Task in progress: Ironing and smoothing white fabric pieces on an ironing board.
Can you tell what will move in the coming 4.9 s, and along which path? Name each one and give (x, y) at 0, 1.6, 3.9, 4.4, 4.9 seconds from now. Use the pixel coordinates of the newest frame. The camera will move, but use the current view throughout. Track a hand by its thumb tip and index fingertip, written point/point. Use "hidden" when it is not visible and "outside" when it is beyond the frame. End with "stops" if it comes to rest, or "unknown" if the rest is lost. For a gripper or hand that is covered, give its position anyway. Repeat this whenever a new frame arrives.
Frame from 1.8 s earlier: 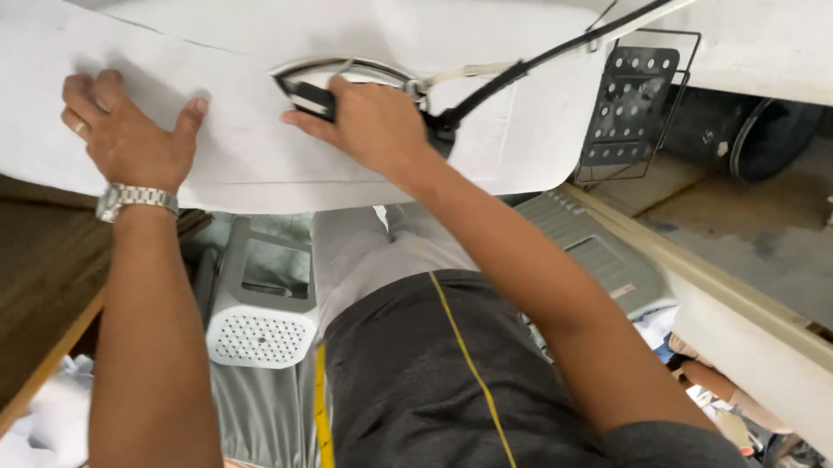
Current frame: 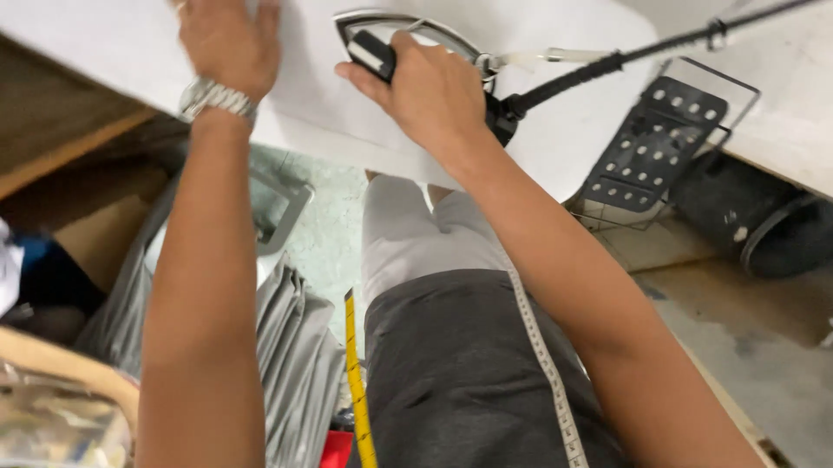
steam iron with black handle: (423, 68) (525, 94) (473, 127) stops
white fabric piece: (351, 85) hidden (427, 70) stops
right hand: (340, 71)/(401, 67) (478, 87)/(519, 90) (430, 164)/(478, 135) (432, 163)/(479, 134) (417, 166)/(461, 137)

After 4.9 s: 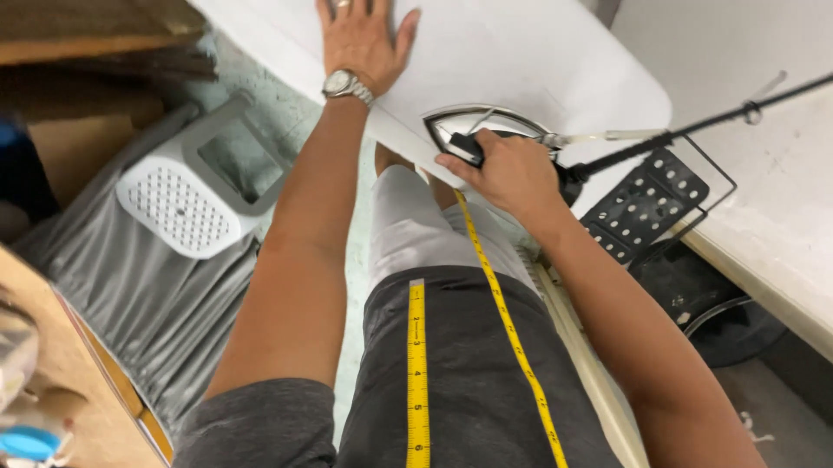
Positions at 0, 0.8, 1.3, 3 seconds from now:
steam iron with black handle: (498, 147) (541, 126) outside outside
white fabric piece: (469, 78) (469, 78) (469, 78) (423, 65)
left hand: (415, 10)/outside (417, 56)/(396, 0) (345, 56)/(323, 7) (251, 42)/(266, 10)
right hand: (441, 161)/(486, 149) (505, 121)/(544, 133) outside outside

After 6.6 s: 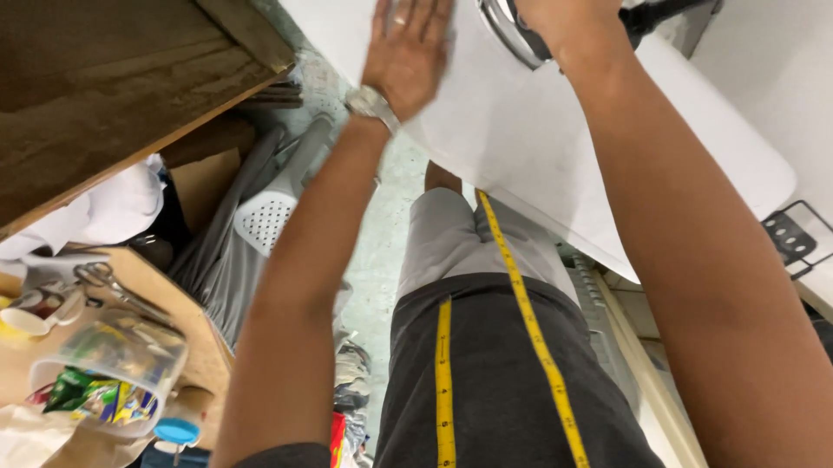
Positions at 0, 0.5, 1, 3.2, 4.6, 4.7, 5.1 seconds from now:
steam iron with black handle: hidden (540, 48) (515, 62) (472, 0) (464, 55) (463, 44) outside
left hand: (444, 42)/outside (257, 55)/(246, 17) (382, 70)/(347, 26) (330, 356)/(321, 348) (433, 217)/(433, 219) (430, 211)/(428, 214) (423, 195)/(427, 194)

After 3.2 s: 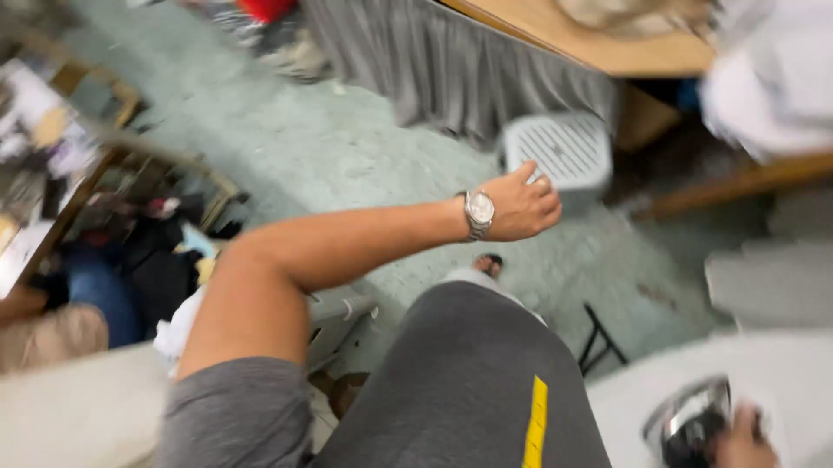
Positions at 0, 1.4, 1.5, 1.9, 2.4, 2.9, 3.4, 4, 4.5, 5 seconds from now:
steam iron with black handle: (700, 426) (692, 420) (696, 420) (749, 416) (628, 437) (622, 430) (622, 435) (621, 435) (712, 455) (752, 463)
left hand: (541, 207)/(553, 204) (655, 384)/(652, 383) (650, 378)/(650, 376) (639, 364)/(638, 367) (677, 366)/(684, 373) (718, 408)/(715, 401) (696, 428)/(695, 423) (688, 413)/(684, 411) (628, 389)/(631, 392) (659, 367)/(688, 379)
right hand: (723, 417)/(742, 401) (699, 391)/(681, 423) (716, 397)/(694, 421) (793, 408)/(746, 422) (643, 422)/(612, 442) (632, 413)/(603, 437) (632, 417)/(605, 441) (634, 420)/(604, 444) (748, 453)/outside (805, 454)/(766, 457)

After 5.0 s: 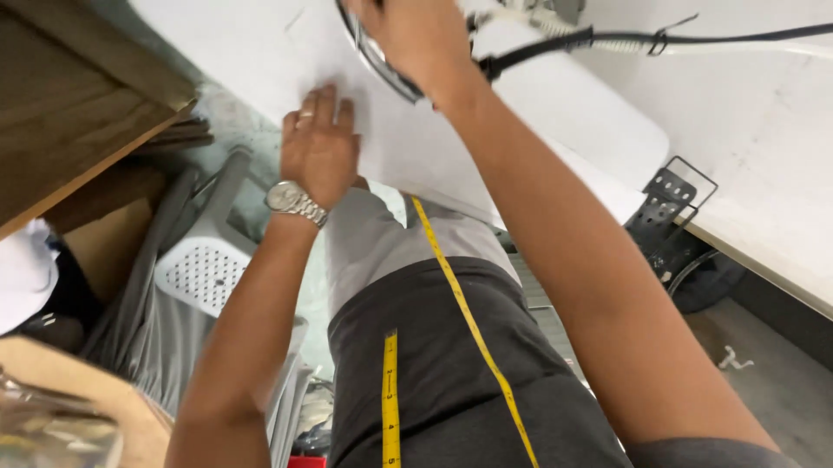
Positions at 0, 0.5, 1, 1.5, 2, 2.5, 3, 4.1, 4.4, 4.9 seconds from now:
steam iron with black handle: (404, 36) (453, 86) (426, 26) (397, 88) (350, 34) (392, 47) (436, 21) (449, 16) (491, 119) (492, 79)
left hand: (360, 138)/(350, 99) (347, 97)/(350, 49) (218, 47)/(200, 10) (239, 50)/(243, 60) (197, 36)/outside (201, 32)/outside (206, 41)/outside (222, 42)/(223, 53) (203, 24)/outside (180, 14)/outside
right hand: outside/(381, 0) (408, 76)/(443, 81) (351, 18)/(404, 38) (350, 82)/(403, 91) (266, 34)/(328, 45) (337, 25)/(389, 52) (383, 77)/(438, 49) outside/(456, 16) (457, 114)/(490, 121) (455, 36)/(479, 78)

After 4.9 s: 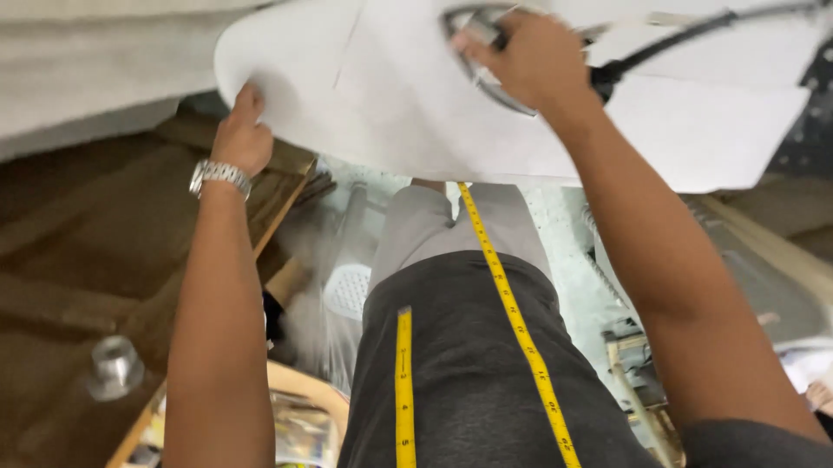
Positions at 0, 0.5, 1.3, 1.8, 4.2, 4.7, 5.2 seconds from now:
steam iron with black handle: (508, 55) (561, 103) (605, 107) (571, 108) (398, 83) (374, 114) (483, 87)
white fabric piece: (553, 117) (553, 117) (553, 117) (553, 117) hidden hidden (494, 105)
left hand: (256, 127)/(254, 81) (264, 123)/(254, 80) (405, 92)/(383, 60) (394, 88)/(372, 54) unknown
right hand: (450, 38)/(500, 57) (531, 84)/(565, 106) (548, 129)/(586, 120) (522, 121)/(573, 112) (354, 97)/(405, 86) (331, 143)/(379, 128) (441, 89)/(494, 85)

